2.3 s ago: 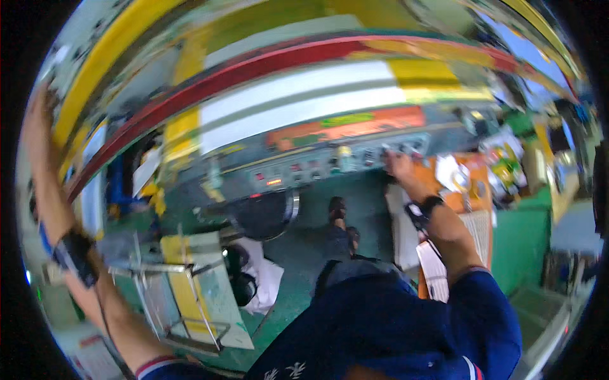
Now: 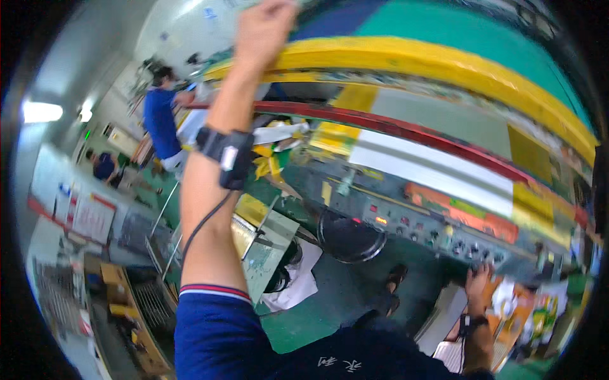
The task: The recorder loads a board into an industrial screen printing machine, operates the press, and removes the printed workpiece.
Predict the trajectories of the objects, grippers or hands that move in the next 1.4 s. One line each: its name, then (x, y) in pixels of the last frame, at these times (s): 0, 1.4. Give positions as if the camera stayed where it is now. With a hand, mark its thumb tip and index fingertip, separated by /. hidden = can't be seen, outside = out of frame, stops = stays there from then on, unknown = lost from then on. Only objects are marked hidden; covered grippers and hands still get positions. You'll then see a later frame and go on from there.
right hand: (470, 272)/(478, 261) (468, 259)/(468, 258)

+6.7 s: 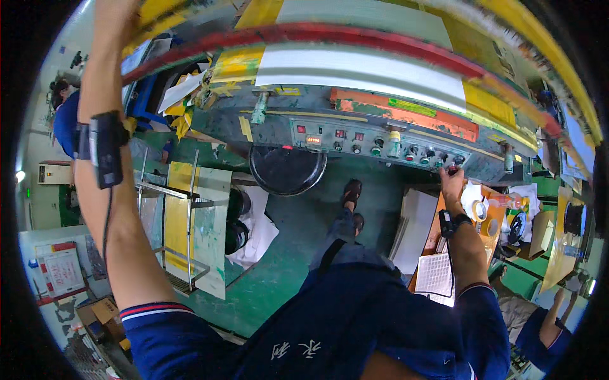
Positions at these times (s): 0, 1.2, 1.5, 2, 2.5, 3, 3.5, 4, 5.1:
small grey wad of cloth: hidden (249, 62) (239, 62) (216, 64) (219, 65) (221, 63) (219, 62) (219, 64) (219, 53)
right hand: (443, 169)/(456, 168) (467, 143)/(473, 136) (457, 105)/(471, 92) (476, 99)/(491, 90) (467, 97)/(480, 85) (470, 97)/(481, 87) (470, 97)/(480, 87) (470, 96)/(485, 85) (476, 87)/(489, 75)

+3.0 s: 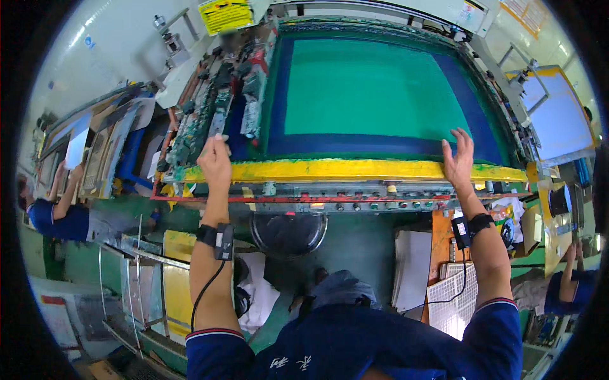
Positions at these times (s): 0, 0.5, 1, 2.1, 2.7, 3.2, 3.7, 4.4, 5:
small grey wad of cloth: (224, 138) (222, 137) (223, 138) (221, 127) (219, 139) (203, 142) (221, 140) stops
left hand: (217, 135)/(225, 139) (217, 134)/(224, 141) (216, 135)/(223, 139) (216, 128)/(218, 135) (213, 134)/(218, 143) (199, 143)/(202, 138) (213, 138)/(217, 139) (213, 137)/(221, 141) (213, 138)/(222, 141)
right hand: (446, 141)/(454, 129) (446, 141)/(453, 129) (446, 140)/(457, 127) (450, 130)/(459, 117) (443, 140)/(450, 131) (437, 143)/(449, 130) (449, 145)/(459, 131) (450, 142)/(454, 131) (449, 143)/(454, 132)

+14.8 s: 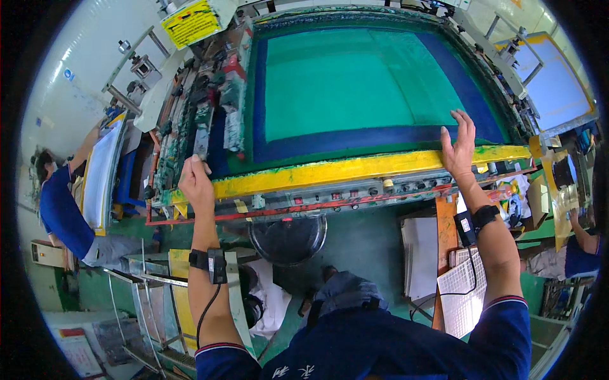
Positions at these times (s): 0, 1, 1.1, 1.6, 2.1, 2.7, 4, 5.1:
left hand: (196, 156)/(204, 161) (192, 158)/(201, 161) (194, 157)/(203, 161) (205, 169)/(204, 163) (192, 155)/(201, 160) stops

